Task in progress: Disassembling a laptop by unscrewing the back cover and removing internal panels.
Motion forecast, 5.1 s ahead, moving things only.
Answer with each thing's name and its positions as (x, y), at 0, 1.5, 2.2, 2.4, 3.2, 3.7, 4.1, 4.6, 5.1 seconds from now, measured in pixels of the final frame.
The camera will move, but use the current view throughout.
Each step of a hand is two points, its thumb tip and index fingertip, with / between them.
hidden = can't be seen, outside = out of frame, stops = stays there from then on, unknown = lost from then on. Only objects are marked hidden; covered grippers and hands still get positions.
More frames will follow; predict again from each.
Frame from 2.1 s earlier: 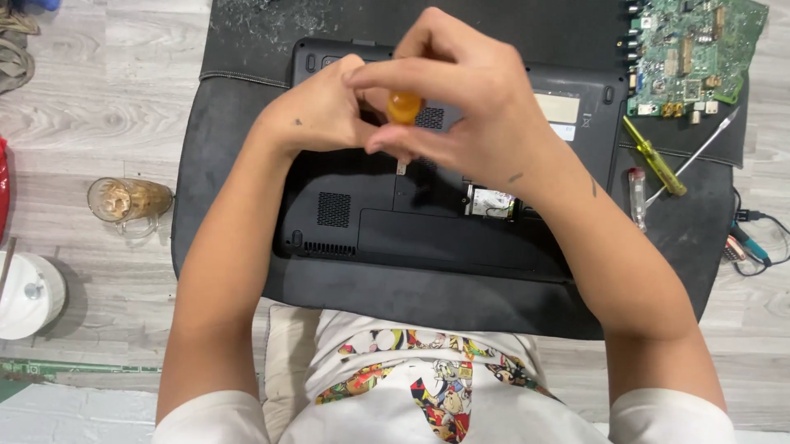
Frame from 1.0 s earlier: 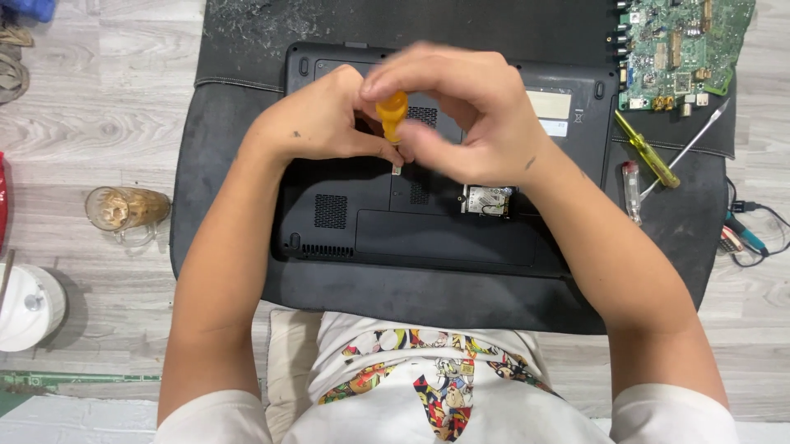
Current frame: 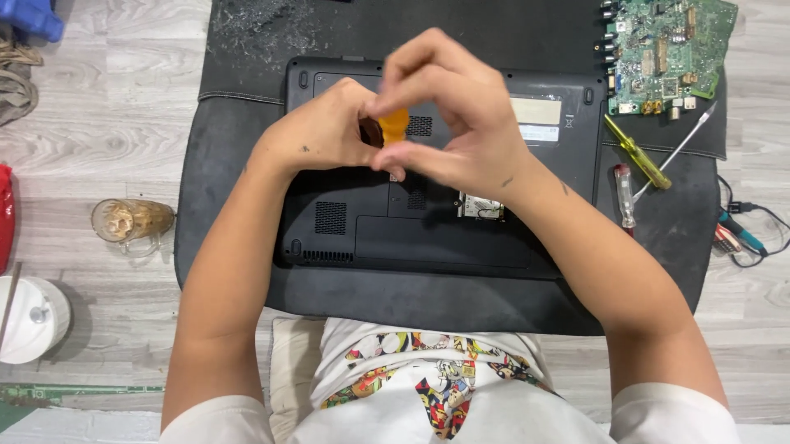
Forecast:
left hand: (405, 177)/(387, 161) (399, 172)/(396, 162) (403, 172)/(391, 155) (404, 171)/(384, 160) (410, 176)/(387, 160) (411, 177)/(393, 159) (398, 168)/(384, 159) (377, 146)/(368, 149) (371, 151)/(383, 149)
right hand: (376, 159)/(373, 110) (387, 147)/(375, 97) (378, 175)/(368, 111) (380, 135)/(369, 106) (383, 169)/(369, 113) (386, 160)/(373, 107) (396, 123)/(361, 94) (388, 132)/(374, 101) (393, 126)/(369, 91)

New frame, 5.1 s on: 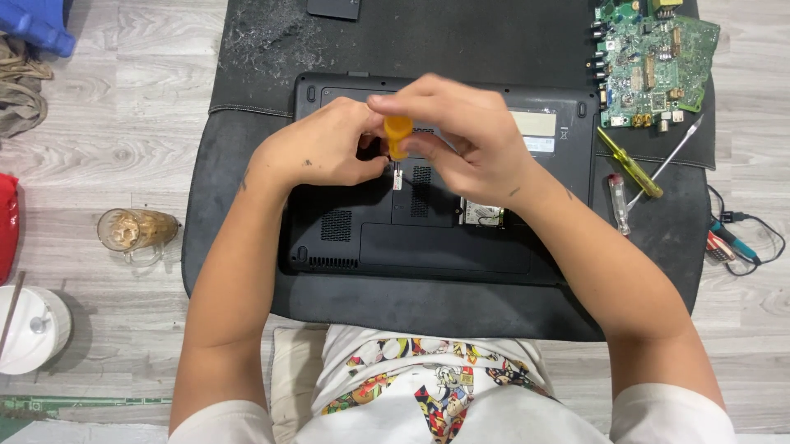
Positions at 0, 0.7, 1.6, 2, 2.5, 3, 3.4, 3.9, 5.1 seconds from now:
orange-handled screwdriver: (397, 138) (390, 154) (399, 153) (401, 159) (398, 176) (395, 177) (404, 185) (400, 185) (385, 196)
left hand: (376, 160)/(387, 158) (383, 174)/(373, 157) (386, 176)/(368, 157) (388, 181)/(372, 160) (388, 176)/(376, 163) (393, 187)/(378, 174) (398, 201)/(366, 195) (398, 205)/(349, 186) (383, 172)/(378, 168)
right hand: (398, 136)/(377, 103) (397, 146)/(370, 139) (391, 152)/(378, 142) (382, 164)/(374, 153) (401, 163)/(374, 160) (384, 175)/(365, 171) (391, 202)/(376, 177) (387, 194)/(369, 174) (376, 224)/(348, 181)

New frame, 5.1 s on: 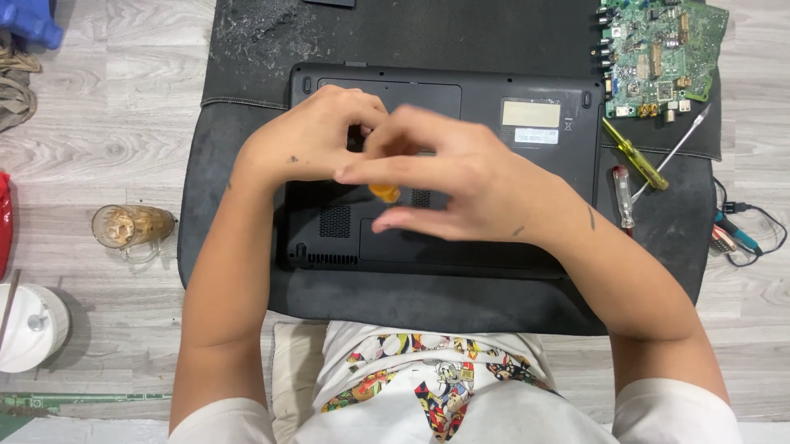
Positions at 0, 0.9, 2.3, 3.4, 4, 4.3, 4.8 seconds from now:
orange-handled screwdriver: (385, 191) (395, 192) (392, 187) (394, 172) (393, 183) (393, 187) (390, 178)
left hand: (382, 166)/(378, 161) (400, 211)/(378, 196) (385, 166)/(376, 166) (398, 167)/(374, 160) (382, 156)/(363, 159) (383, 166)/(370, 165) (386, 158)/(376, 165)
right hand: (376, 221)/(346, 177) (401, 200)/(365, 183) (386, 224)/(367, 184) (418, 171)/(366, 158) (382, 203)/(363, 180) (380, 220)/(360, 186) (386, 177)/(359, 163)

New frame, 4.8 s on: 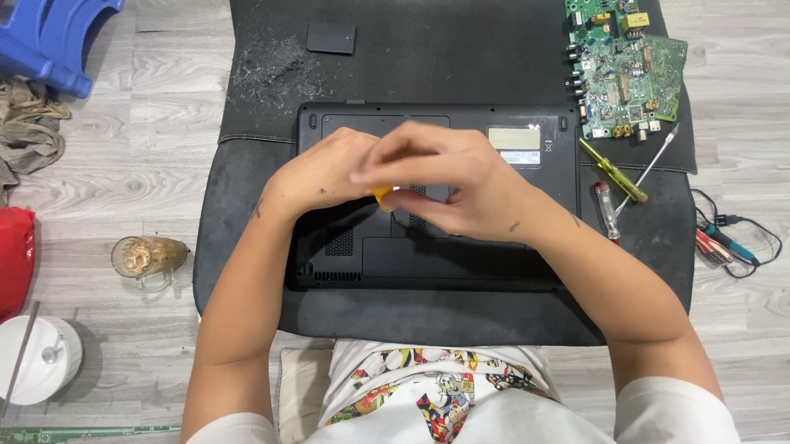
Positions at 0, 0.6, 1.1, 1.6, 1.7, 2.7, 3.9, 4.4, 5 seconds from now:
orange-handled screwdriver: (384, 197) (385, 193) (386, 188) (394, 175) (390, 184) (389, 187) (441, 141) (472, 127) (524, 101)
black vented cover panel with white sticker: (420, 222) (420, 222) (420, 222) (420, 222) (420, 222) (420, 222) (420, 222) (425, 206) (413, 173)
left hand: (382, 182)/(373, 188) (376, 186)/(358, 182) (384, 184)/(368, 186) (394, 191)/(373, 179) (392, 189)/(372, 184) (379, 177)/(363, 185) (387, 179)/(389, 180) (408, 247)/(424, 177) (387, 209)/(398, 157)
right hand: (379, 194)/(354, 181) (375, 215)/(357, 182) (404, 180)/(355, 168) (390, 182)/(364, 159) (374, 204)/(356, 174) (385, 197)/(355, 176) (451, 126)/(422, 119) (485, 107)/(459, 99) (542, 75)/(524, 63)

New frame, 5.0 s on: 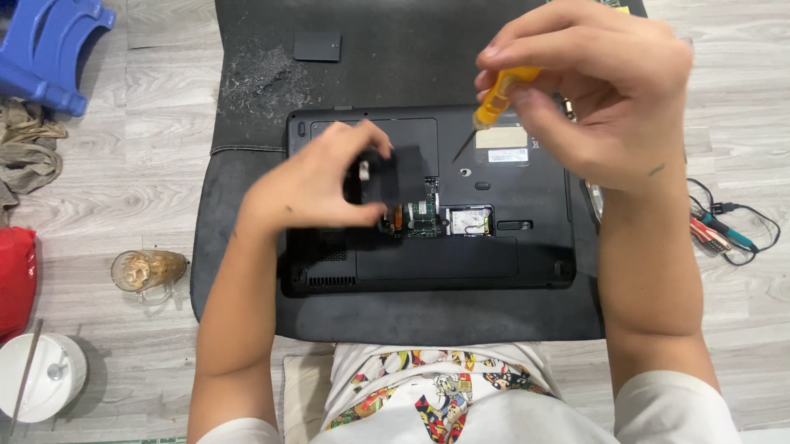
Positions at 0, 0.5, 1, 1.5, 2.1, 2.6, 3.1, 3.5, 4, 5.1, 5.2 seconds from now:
orange-handled screwdriver: (496, 101) (522, 94) (524, 94) (596, 72) (690, 55) (679, 53) (665, 51) (500, 86) (459, 94) (310, 78) (296, 69)
black vented cover panel with white sticker: (394, 176) (364, 121) (332, 98) (306, 55) (332, 53) (328, 58) (301, 63) stops
left hand: (376, 212)/(384, 161) (334, 119)/(360, 119) (297, 72)/(330, 74) (314, 62)/(285, 38) (308, 7)/outside (291, 72)/(329, 27) (326, 75)/(329, 51) (351, 114)/(361, 106) (359, 174)/(354, 104) (276, 111)/(287, 97) (283, 120)/(292, 101)
right hand: (513, 75)/(493, 64) (545, 66)/(524, 51) (545, 65)/(526, 52) (640, 31)/outside outside/(713, 4) unknown

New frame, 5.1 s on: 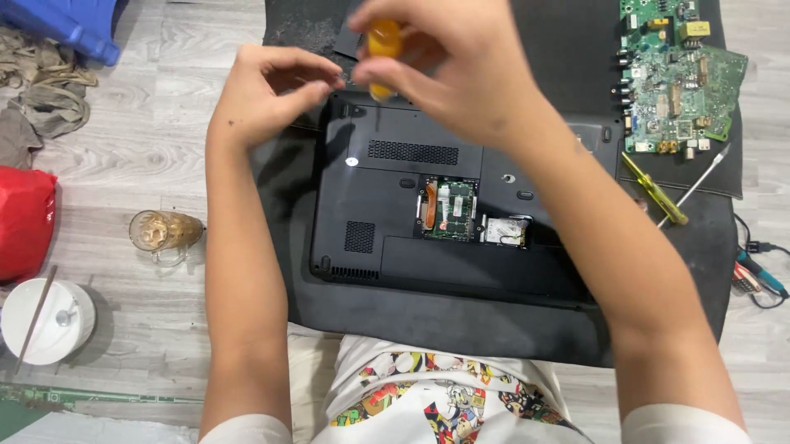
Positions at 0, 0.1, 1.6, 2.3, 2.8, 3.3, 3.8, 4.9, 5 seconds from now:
orange-handled screwdriver: (383, 59) (366, 47) (344, 45) (339, 39) (341, 51) (344, 54) (353, 46) (349, 47) (340, 59)
left hand: (327, 89)/(340, 75) (333, 99)/(345, 80) (361, 95)/(360, 91) (371, 105)/(355, 97) (368, 100)/(354, 92) (366, 96)/(337, 100) (358, 100)/(354, 87) (363, 92)/(345, 64) (369, 99)/(345, 72)
right hand: (354, 76)/(362, 32) (337, 62)/(345, 19) (340, 54)/(311, 20) (336, 58)/(331, 42) (326, 90)/(324, 38) (325, 92)/(337, 70) (333, 80)/(342, 72) (334, 99)/(356, 84) (333, 99)/(355, 89)

